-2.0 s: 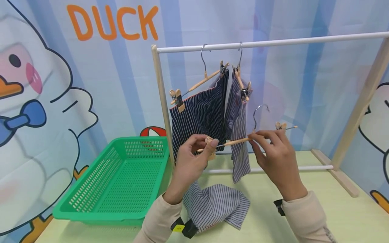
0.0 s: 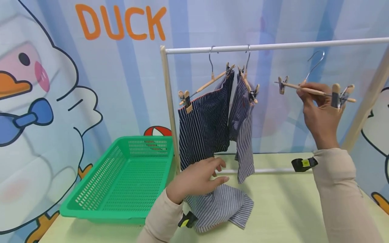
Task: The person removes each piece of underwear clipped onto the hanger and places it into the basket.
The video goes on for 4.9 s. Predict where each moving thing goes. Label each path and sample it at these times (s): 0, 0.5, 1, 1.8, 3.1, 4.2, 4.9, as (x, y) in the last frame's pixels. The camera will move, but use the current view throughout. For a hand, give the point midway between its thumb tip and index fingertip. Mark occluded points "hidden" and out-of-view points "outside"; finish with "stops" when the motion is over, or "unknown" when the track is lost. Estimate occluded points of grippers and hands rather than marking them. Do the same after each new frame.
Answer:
wooden clip hanger: (307, 89) (307, 71) (294, 70) (288, 80) stops
light gray striped underwear: (221, 207) (221, 207) (221, 207) (221, 207) (221, 207) (221, 207) (231, 207)
left hand: (224, 170) (223, 173) (225, 174) (223, 173) (222, 176) (219, 194) (222, 204)
right hand: (291, 89) (291, 74) (281, 73) (277, 82) (281, 107) (263, 125) (256, 134)

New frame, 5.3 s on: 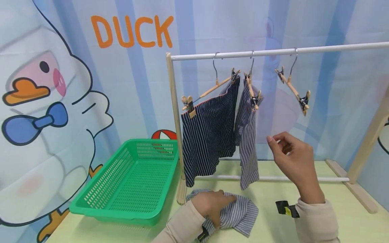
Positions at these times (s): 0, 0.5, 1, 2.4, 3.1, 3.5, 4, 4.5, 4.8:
light gray striped underwear: (234, 213) (232, 215) (222, 211) (212, 197) (201, 194) (190, 189) (176, 181) (163, 172) (156, 170)
left hand: (225, 207) (227, 203) (227, 195) (216, 178) (206, 174) (196, 166) (181, 162) (167, 150) (161, 149)
right hand: (262, 139) (254, 145) (253, 149) stops

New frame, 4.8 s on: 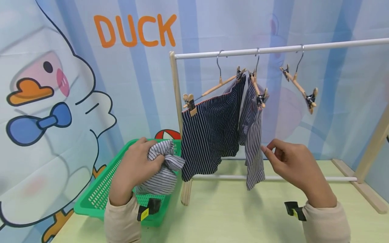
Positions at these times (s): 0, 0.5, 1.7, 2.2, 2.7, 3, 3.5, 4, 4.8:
light gray striped underwear: (162, 170) (156, 175) (152, 181) (142, 196) stops
gray striped underwear with red trim: (252, 134) (252, 134) (252, 134) (252, 134) (252, 134) (252, 134) (252, 134) (252, 134) (244, 143)
left hand: (165, 149) (158, 149) (150, 158) (162, 158) (172, 157) (178, 160) (184, 158) stops
right hand: (258, 151) (258, 150) (259, 151) (260, 150) (261, 140) (260, 135) (261, 118) (256, 110) (239, 101)

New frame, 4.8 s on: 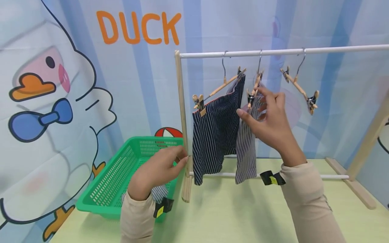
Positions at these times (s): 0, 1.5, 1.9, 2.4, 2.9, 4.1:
wooden clip hanger: (257, 85) (263, 78) (266, 81) (265, 91) (267, 107) (263, 120)
gray striped underwear with red trim: (247, 142) (250, 138) (251, 142) (250, 152) (251, 163) (247, 174)
left hand: (189, 159) (191, 157) (193, 157) (197, 155) (207, 148) (227, 142)
right hand: (243, 101) (243, 101) (244, 105) (243, 113) (241, 127) (236, 139)

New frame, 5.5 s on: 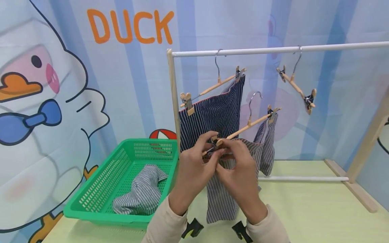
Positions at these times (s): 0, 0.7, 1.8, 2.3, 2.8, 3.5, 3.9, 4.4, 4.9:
wooden clip hanger: (246, 127) (244, 129) (248, 135) (250, 140) (247, 141) (243, 141) (242, 141) (243, 142) (245, 141)
gray striped underwear with red trim: (226, 189) (226, 179) (236, 176) (237, 181) (237, 184) (234, 183) (233, 183) (234, 183) (236, 182)
left hand: (218, 141) (210, 138) (206, 140) (205, 140) (202, 139) (199, 138) (199, 136) (197, 139) (194, 138)
right hand: (215, 148) (227, 140) (286, 122) (280, 128) (280, 131) (276, 132) (276, 132) (276, 134) (279, 134)

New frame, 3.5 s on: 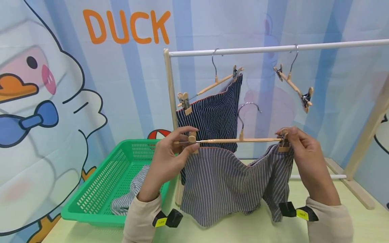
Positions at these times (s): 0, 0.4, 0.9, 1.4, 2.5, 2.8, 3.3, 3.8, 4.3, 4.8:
gray striped underwear with red trim: (232, 182) (231, 182) (232, 183) (234, 182) (235, 181) (236, 181) (237, 181) (238, 182) (231, 187) (207, 194)
right hand: (274, 131) (273, 131) (274, 133) (277, 133) (284, 132) (285, 132) (287, 133) (287, 130) stops

